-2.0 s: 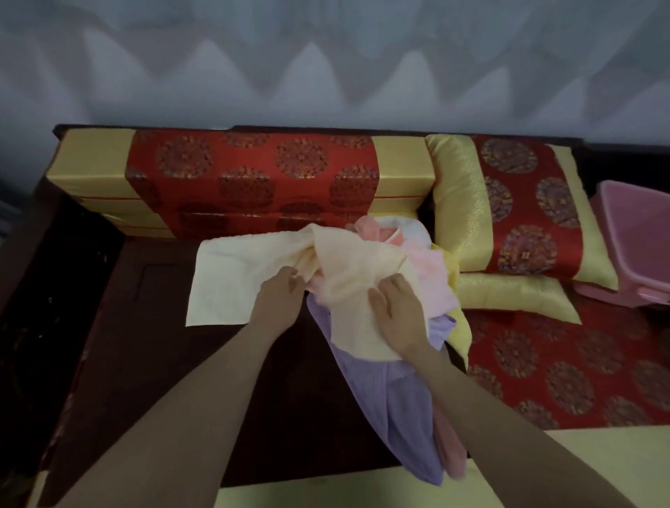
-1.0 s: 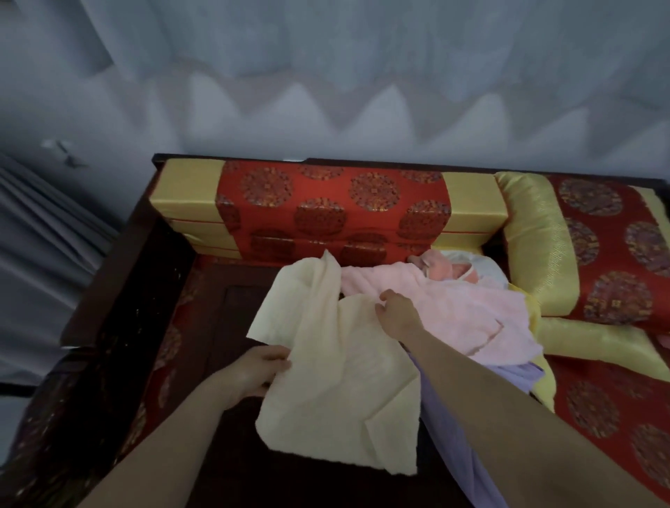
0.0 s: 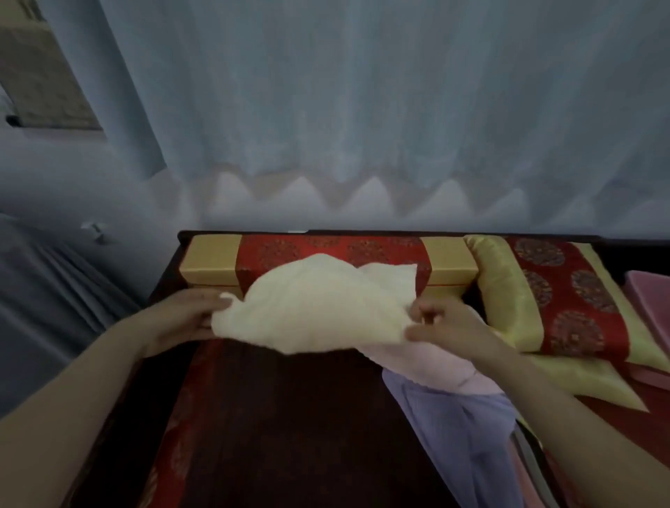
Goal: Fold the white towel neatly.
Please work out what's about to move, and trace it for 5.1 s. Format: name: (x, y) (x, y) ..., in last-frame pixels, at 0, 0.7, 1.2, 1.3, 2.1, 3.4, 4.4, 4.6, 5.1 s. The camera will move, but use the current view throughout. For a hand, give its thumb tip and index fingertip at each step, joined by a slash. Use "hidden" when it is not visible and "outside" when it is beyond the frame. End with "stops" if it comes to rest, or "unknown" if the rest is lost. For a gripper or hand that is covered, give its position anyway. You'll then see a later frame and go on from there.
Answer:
cream white towel: (314, 307) (310, 414) (305, 393) (301, 384) (336, 407) (319, 403) (268, 224) (270, 261) (276, 389)
left hand: (233, 301)/(245, 302) (244, 361)/(247, 348) (262, 383)/(257, 368) (252, 394)/(241, 370) (313, 397)/(316, 400) (266, 367)/(261, 361) (191, 184)/(174, 181) (187, 188)/(176, 185) (207, 454)/(204, 446)
right hand: (406, 337)/(418, 334) (332, 357)/(328, 360) (309, 374)/(298, 367) (317, 386)/(316, 378) (388, 367)/(382, 367) (386, 369)/(386, 366) (375, 191)/(379, 191) (372, 180)/(370, 175) (393, 412)/(390, 418)

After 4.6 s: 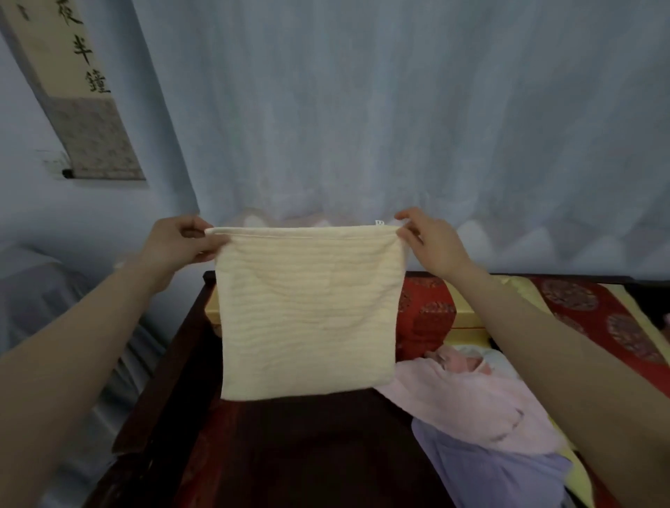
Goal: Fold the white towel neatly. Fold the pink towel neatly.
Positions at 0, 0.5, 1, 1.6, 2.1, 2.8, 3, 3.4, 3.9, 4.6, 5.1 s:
cream white towel: (309, 312) (323, 459) (326, 466) (307, 414) stops
light pink scalloped towel: (476, 403) (476, 403) (476, 403) (476, 403) (476, 403) (394, 423) (392, 421) (393, 387) (386, 287) (432, 321) (417, 465)
left hand: (228, 238)/(218, 236) outside (258, 437)/(256, 437) (285, 464)/(274, 438) (429, 398)/(430, 411) (319, 447)/(325, 442) (332, 430)/(344, 437) (392, 346)/(396, 355) (410, 204)/(429, 227) (351, 319)/(345, 317) (325, 449)/(324, 457)
right hand: (402, 228)/(399, 223) (432, 475)/(430, 482) (391, 417)/(386, 416) (345, 486)/(344, 439) (472, 375)/(477, 371) (430, 382)/(427, 384) (415, 389)/(429, 395) (414, 368)/(432, 386) (419, 295)/(392, 305) (531, 329)/(522, 335) (490, 456)/(517, 480)

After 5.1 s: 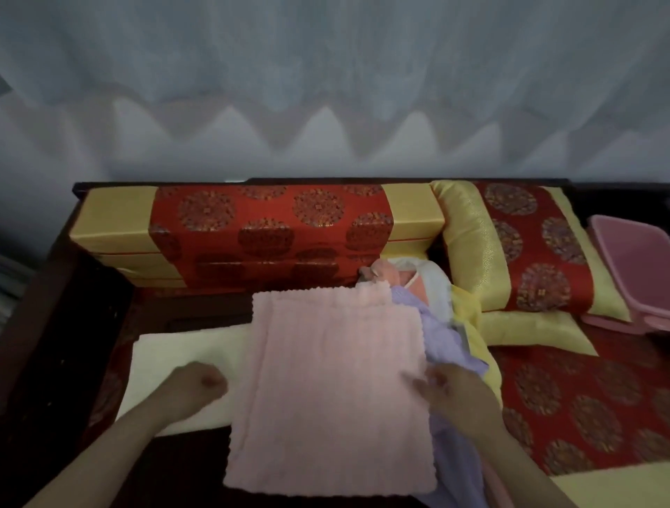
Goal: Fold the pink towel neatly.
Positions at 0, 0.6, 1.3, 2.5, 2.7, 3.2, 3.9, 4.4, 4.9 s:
light pink scalloped towel: (333, 393) (337, 372) (323, 358) (330, 316) (325, 260) (310, 289) (316, 365) (319, 368) (325, 373)
left hand: (227, 389)/(226, 398) (284, 310)/(283, 297) (244, 290)/(247, 288) (245, 238)/(244, 243) (230, 179)/(226, 182) (195, 214)/(205, 218) (234, 439)/(242, 429) (254, 452)/(254, 445) (257, 356)/(241, 356)
right hand: (410, 376)/(434, 396) (401, 314)/(405, 306) (376, 286)/(378, 281) (425, 224)/(422, 229) (453, 170)/(458, 186) (445, 205)/(441, 204) (404, 373)/(401, 374) (415, 372)/(415, 373) (369, 329)/(373, 304)

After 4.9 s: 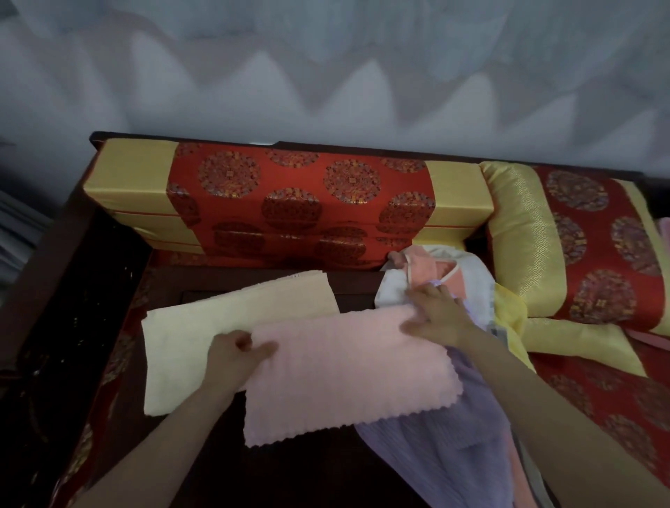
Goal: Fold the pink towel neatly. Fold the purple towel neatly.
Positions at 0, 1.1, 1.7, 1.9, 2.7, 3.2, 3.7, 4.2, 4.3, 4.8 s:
light pink scalloped towel: (351, 372) (231, 329) (252, 339) stops
purple ribbed towel: (450, 435) (450, 435) (438, 394) (441, 393) (444, 374) (457, 372) (563, 342) outside outside outside
left hand: (275, 341)/(258, 339) (168, 305)/(141, 292) (383, 333)/(380, 322) (401, 347)/(380, 331) (378, 380)/(377, 385) (402, 370)/(394, 366) (423, 258)/(432, 235) (412, 174)/(417, 190) (436, 249)/(427, 247) outside/(592, 361)
right hand: (400, 325)/(406, 297) (306, 313)/(322, 297) (473, 328)/(461, 312) (471, 323)/(466, 310) (439, 287)/(440, 289) (448, 281)/(448, 280) (612, 214)/(608, 194) outside outside outside

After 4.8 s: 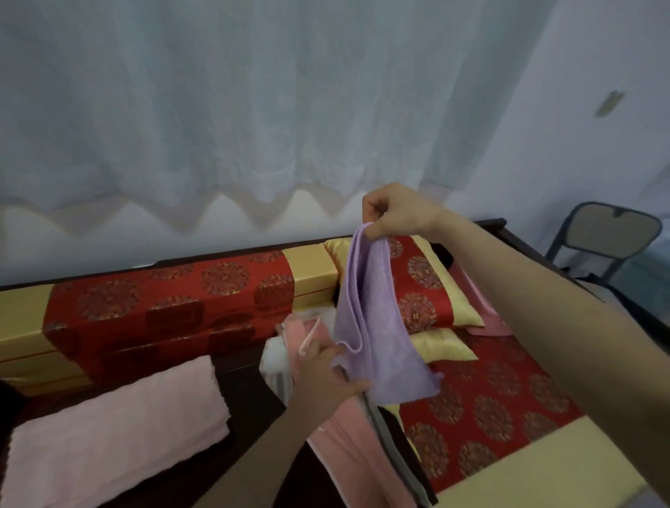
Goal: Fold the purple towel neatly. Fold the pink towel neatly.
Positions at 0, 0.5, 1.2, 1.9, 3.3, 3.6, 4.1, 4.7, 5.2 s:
purple ribbed towel: (377, 325) (354, 322) (313, 289) (325, 385) (225, 361) (124, 419) (130, 428) (142, 416) (142, 416)
coral pink towel with white trim: (354, 445) (354, 445) (354, 445) (354, 445) (354, 445) (354, 445) (354, 445) (315, 377) (317, 360)
left hand: (381, 387)/(354, 350) (314, 373)/(313, 372) (221, 286)/(242, 272) (261, 351)/(266, 350) (145, 361)/(128, 349) (24, 440)/outside (37, 428)/(2, 418) (293, 371)/(296, 378) (279, 355)/(281, 356)
right hand: (367, 238)/(371, 230) (367, 236)/(374, 225) (420, 273)/(417, 267) (385, 355)/(384, 358) (295, 328)/(295, 302) (204, 376)/(198, 353) (213, 379)/(215, 352) (335, 361)/(337, 353) (329, 341)/(343, 348)

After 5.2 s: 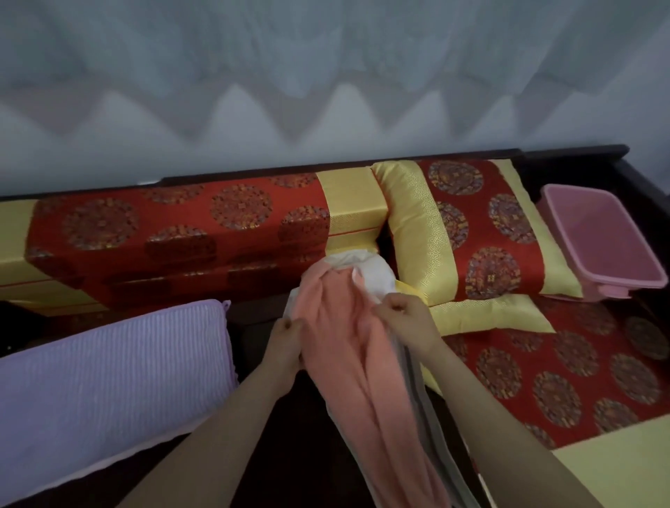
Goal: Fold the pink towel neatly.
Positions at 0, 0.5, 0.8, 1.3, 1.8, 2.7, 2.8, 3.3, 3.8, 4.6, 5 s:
coral pink towel with white trim: (361, 382) (352, 399) (316, 428) hidden (346, 473) (350, 434) (349, 433) (349, 435) (470, 435) (422, 506) (366, 452)
left hand: (304, 320)/(307, 320) (281, 300)/(289, 296) (232, 230)/(235, 218) (119, 242)/(144, 253) outside (284, 329)/(283, 329) (274, 330)/(274, 332) (298, 343)/(291, 337) (234, 233)/(214, 220) (259, 255)/(260, 257) (271, 455)/(274, 453)
right hand: (373, 309)/(392, 323) (429, 261)/(438, 263) (414, 273)/(429, 272) (627, 255)/(615, 290) (432, 489)/outside (409, 345)/(412, 338) (410, 345)/(412, 339) (417, 344)/(412, 339) (516, 259)/(525, 237) (498, 265)/(500, 261) (452, 433)/(450, 435)

